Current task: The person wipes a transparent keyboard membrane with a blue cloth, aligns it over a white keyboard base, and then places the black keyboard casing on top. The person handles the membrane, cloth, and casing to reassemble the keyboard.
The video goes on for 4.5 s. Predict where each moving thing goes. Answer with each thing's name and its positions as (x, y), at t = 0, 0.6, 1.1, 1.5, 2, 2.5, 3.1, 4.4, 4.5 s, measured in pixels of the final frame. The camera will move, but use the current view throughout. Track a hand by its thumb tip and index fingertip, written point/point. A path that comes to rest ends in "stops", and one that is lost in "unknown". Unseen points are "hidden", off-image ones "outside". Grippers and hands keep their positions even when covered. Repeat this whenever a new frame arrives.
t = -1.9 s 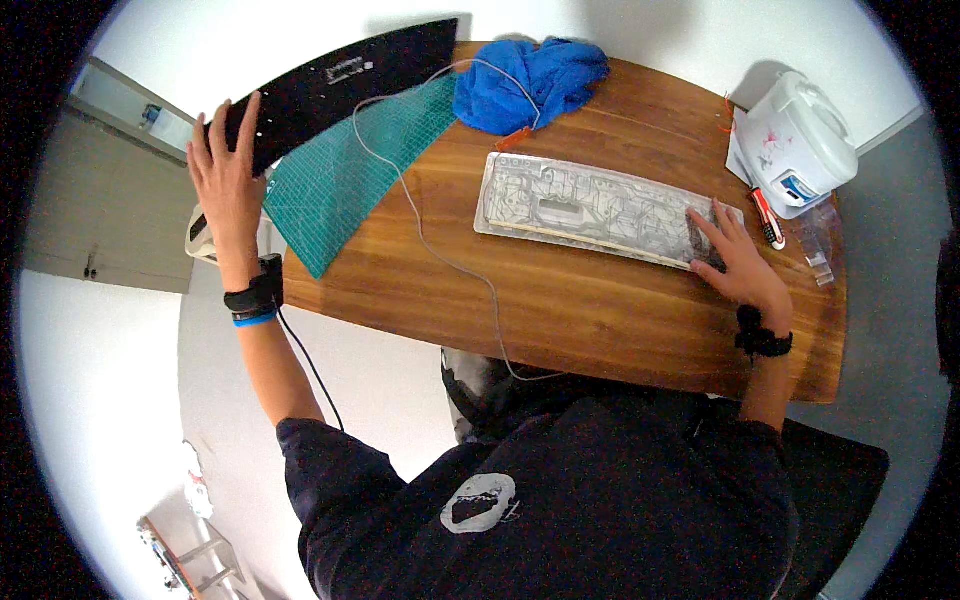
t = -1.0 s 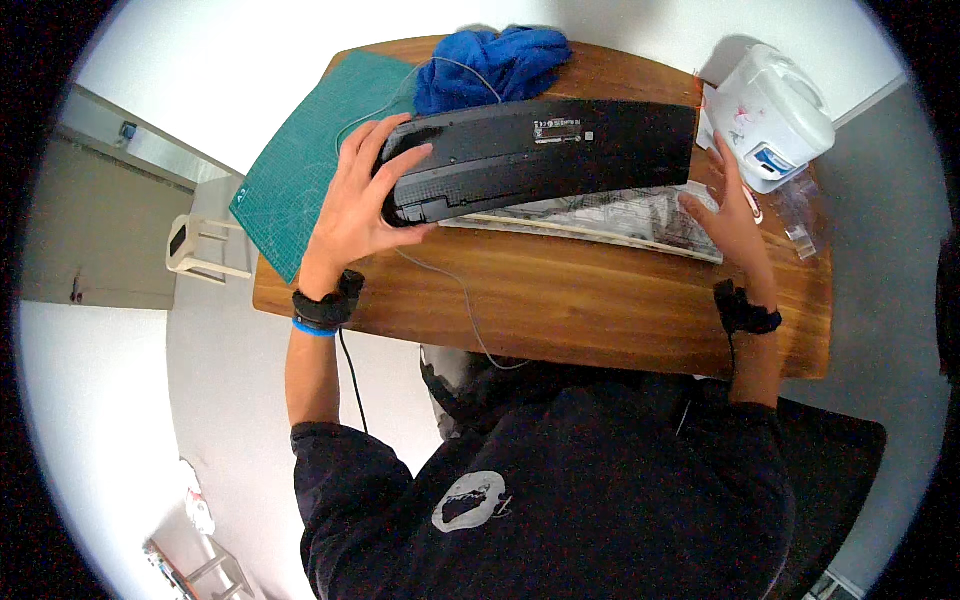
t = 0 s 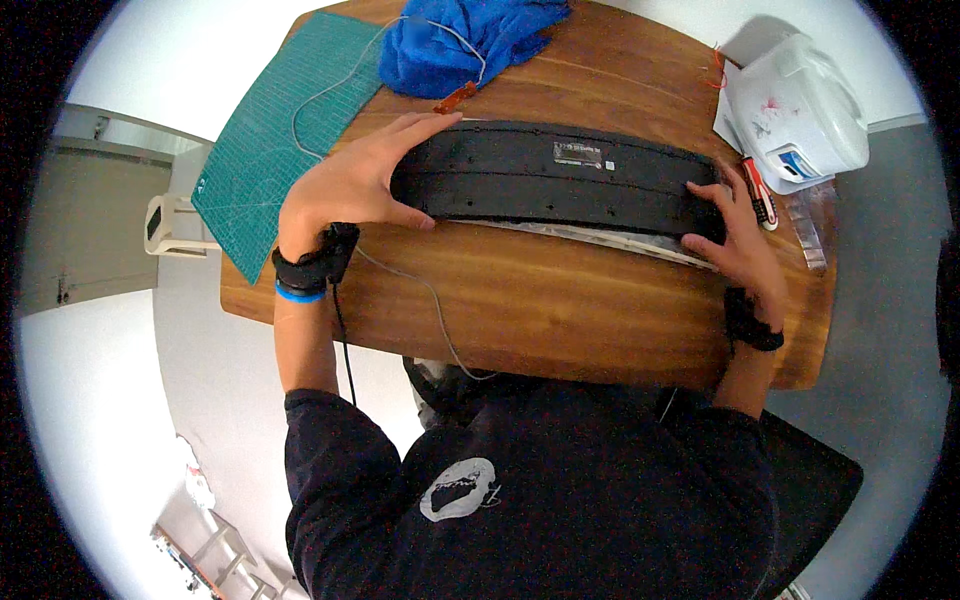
black keyboard casing: (561, 177) (558, 179) (559, 175) (563, 119) (461, 85) (417, 131) (438, 114) (417, 120) (419, 118)
blue cloth: (465, 40) (465, 40) (465, 40) (465, 40) (465, 40) (457, 32) outside (600, 108) (607, 109)
left hand: (425, 215)/(460, 114) (417, 223)/(451, 120) (403, 198)/(438, 104) (401, 132)/(392, 47) (289, 142)/(280, 131) (286, 190)/(271, 171) (290, 164)/(268, 154) (269, 143)/(287, 118) (265, 143)/(284, 117)
right hand: (690, 242)/(695, 182) (704, 250)/(717, 156) (745, 234)/(763, 196) (762, 194)/(780, 201) (660, 100)/(656, 79) (517, 38)/(475, 4) unknown

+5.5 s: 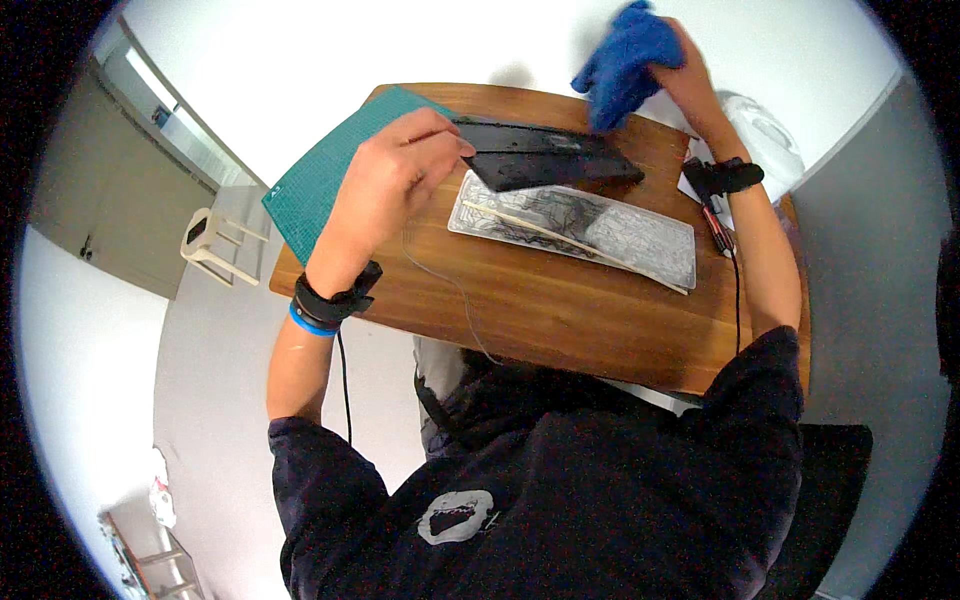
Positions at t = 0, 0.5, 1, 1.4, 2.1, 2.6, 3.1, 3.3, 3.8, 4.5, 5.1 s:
black keyboard casing: (537, 156) (523, 176) (501, 142) (509, 138) (616, 242) (612, 290) (611, 284) (610, 282) (603, 274) stops
blue cloth: (624, 63) (601, 147) (649, 144) stops
gray cable with orange circuit board: (405, 240) (405, 240) (405, 240) (405, 240) (405, 240) (405, 240) (405, 240) (405, 240) (368, 167) (395, 155) (398, 153)
transparent keyboard membrane: (581, 225) (581, 225) (581, 225) (581, 225) (480, 201) (539, 226) (536, 225) (548, 224) stops
left hand: (452, 157)/(465, 138) (450, 206)/(463, 197) (355, 123)/(350, 113) (349, 127)/(342, 119) (472, 200)/(486, 155) (458, 219)/(473, 178) (464, 208)/(474, 173) (473, 178)/(475, 159) (502, 167)/(505, 160) (502, 179)/(499, 174) (504, 178)/(517, 173)
right hand: (639, 63)/(642, 29) (614, 159)/(583, 141) (646, 184)/(613, 145) (669, 164)/(644, 165) (738, 238)/(741, 210) (733, 262)/(735, 225) (737, 253)/(740, 222) (736, 259)/(739, 224) (726, 253)/(728, 220) (720, 255)/(720, 216) (720, 257)/(719, 217)

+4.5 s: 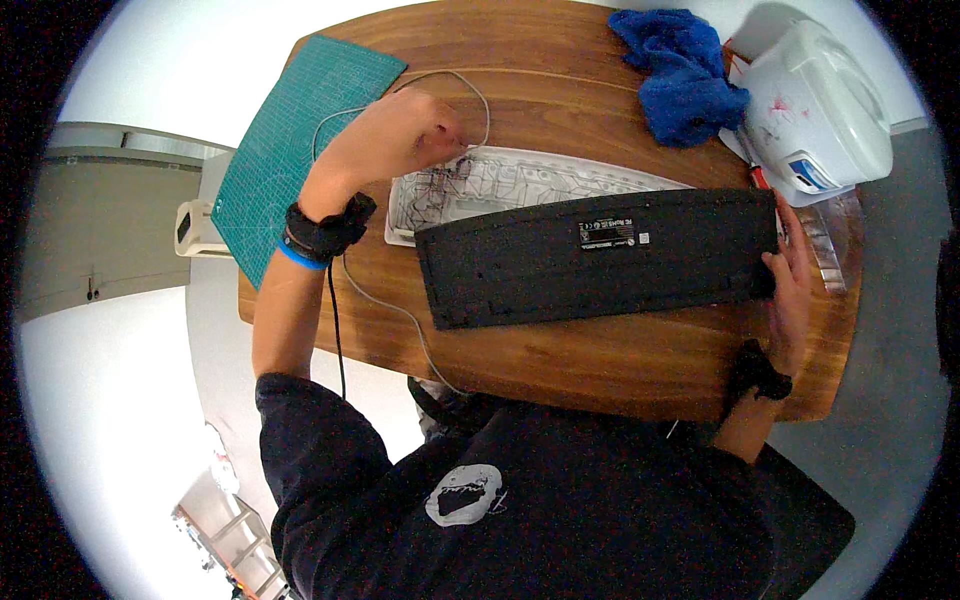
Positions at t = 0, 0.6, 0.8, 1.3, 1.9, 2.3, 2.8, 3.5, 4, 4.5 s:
gray cable with orange circuit board: (315, 142) (316, 141) (315, 143) (315, 146) (315, 147) (315, 147) (315, 151) (315, 149) (316, 148) (416, 324)
left hand: (454, 148)/(450, 140) (459, 141)/(478, 131) (459, 144)/(477, 133) (450, 143)/(477, 135) (470, 145)/(481, 136) (462, 144)/(474, 134) (466, 142)/(480, 138) (457, 139)/(478, 135) (464, 141)/(469, 134) (490, 180)/(512, 158)

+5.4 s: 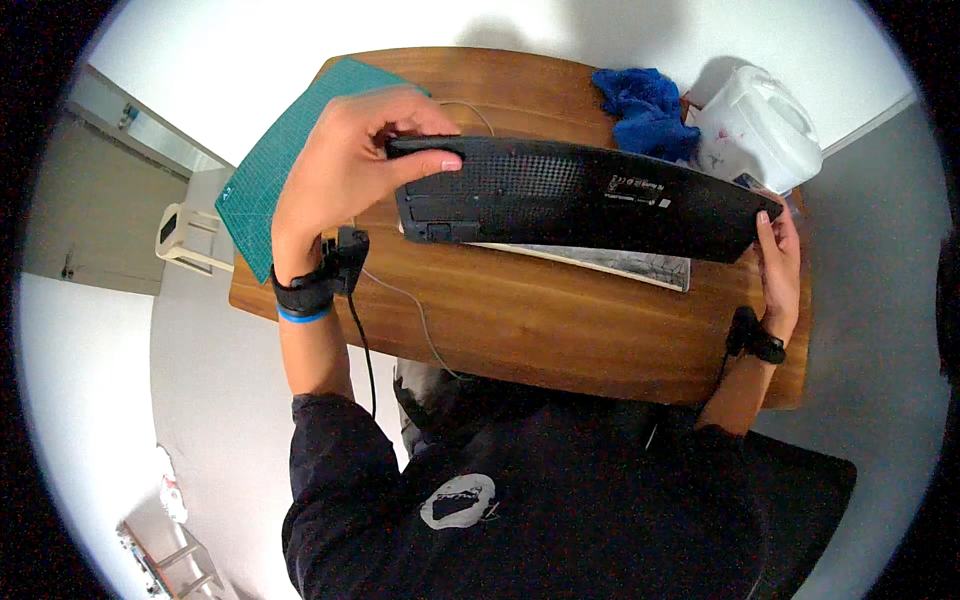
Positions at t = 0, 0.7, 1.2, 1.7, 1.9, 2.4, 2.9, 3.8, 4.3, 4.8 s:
black keyboard casing: (585, 195) (592, 178) (580, 177) (619, 197) (619, 198) (616, 199) (599, 121) (503, 297) (552, 229) (530, 216)
left hand: (448, 165)/(446, 136) (459, 141)/(458, 104) (453, 84)/(472, 70) (460, 189)/(494, 119) (435, 218)/(491, 135) (436, 197)/(490, 135) (447, 45)/(422, 22) (546, 254)/(579, 214) (422, 174)/(425, 134) (406, 184)/(414, 161)
right hand: (759, 215)/(760, 193) (767, 214)/(770, 200) (742, 205)/(738, 184) (761, 219)/(750, 201) (762, 216)/(750, 199) (755, 224)/(747, 204) (747, 203)/(747, 193) (633, 302)/(551, 261) (660, 305)/(614, 234) (635, 290)/(593, 222)

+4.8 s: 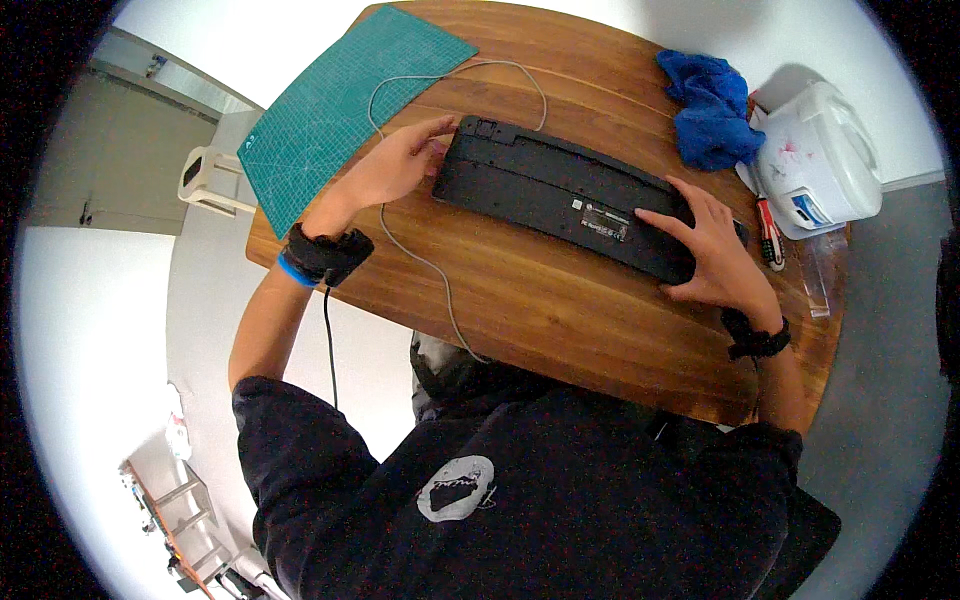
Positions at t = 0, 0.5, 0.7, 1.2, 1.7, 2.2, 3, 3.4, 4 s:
black keyboard casing: (578, 195) (573, 192) (573, 191) (571, 193) (573, 190) (596, 202) (601, 205) (584, 198) (569, 193)
left hand: (446, 142)/(456, 118) (441, 160)/(454, 128) (442, 164)/(454, 130) (457, 151)/(454, 124) (460, 147)/(453, 127) (451, 153)/(444, 122) (499, 222)/(531, 147) (462, 151)/(434, 126) (452, 148)/(448, 133)
right hand: (673, 289)/(644, 212) (664, 286)/(639, 209) (663, 286)/(640, 207) (666, 291)/(636, 207) (665, 285)/(635, 204) (703, 297)/(693, 207) (709, 302)/(699, 212) (706, 299)/(698, 211) (703, 289)/(693, 204)

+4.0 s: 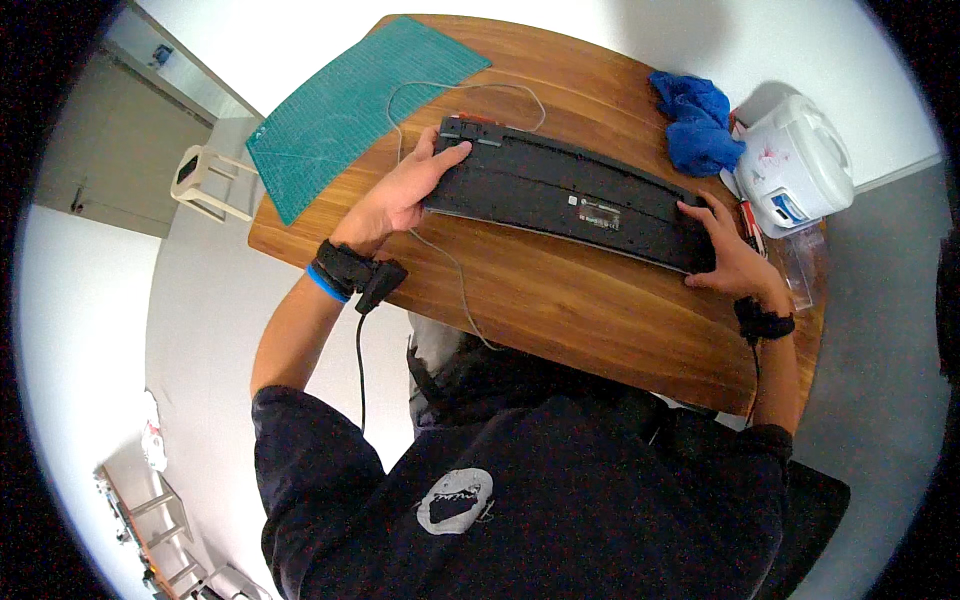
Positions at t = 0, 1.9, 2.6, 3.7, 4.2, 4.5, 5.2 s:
black keyboard casing: (573, 193) (562, 197) (566, 200) (512, 108) (510, 114) stops
gray cable with orange circuit board: (401, 147) (401, 147) (401, 147) (610, 234) (733, 71) (595, 187) (555, 278)
white keyboard base: (555, 234) (465, 224) hidden (512, 157) stops
left hand: (469, 145)/(462, 135) (453, 151)/(451, 134) (460, 154)/(459, 136) (384, 95)/(372, 72) (388, 105)/(374, 89) stops
right hand: (694, 285)/(683, 206) (510, 236)/(496, 160) (482, 231)/(475, 175) (644, 236)/(638, 216) (783, 73)/(770, 48) (624, 185)/(617, 168) (599, 296)/(590, 285)

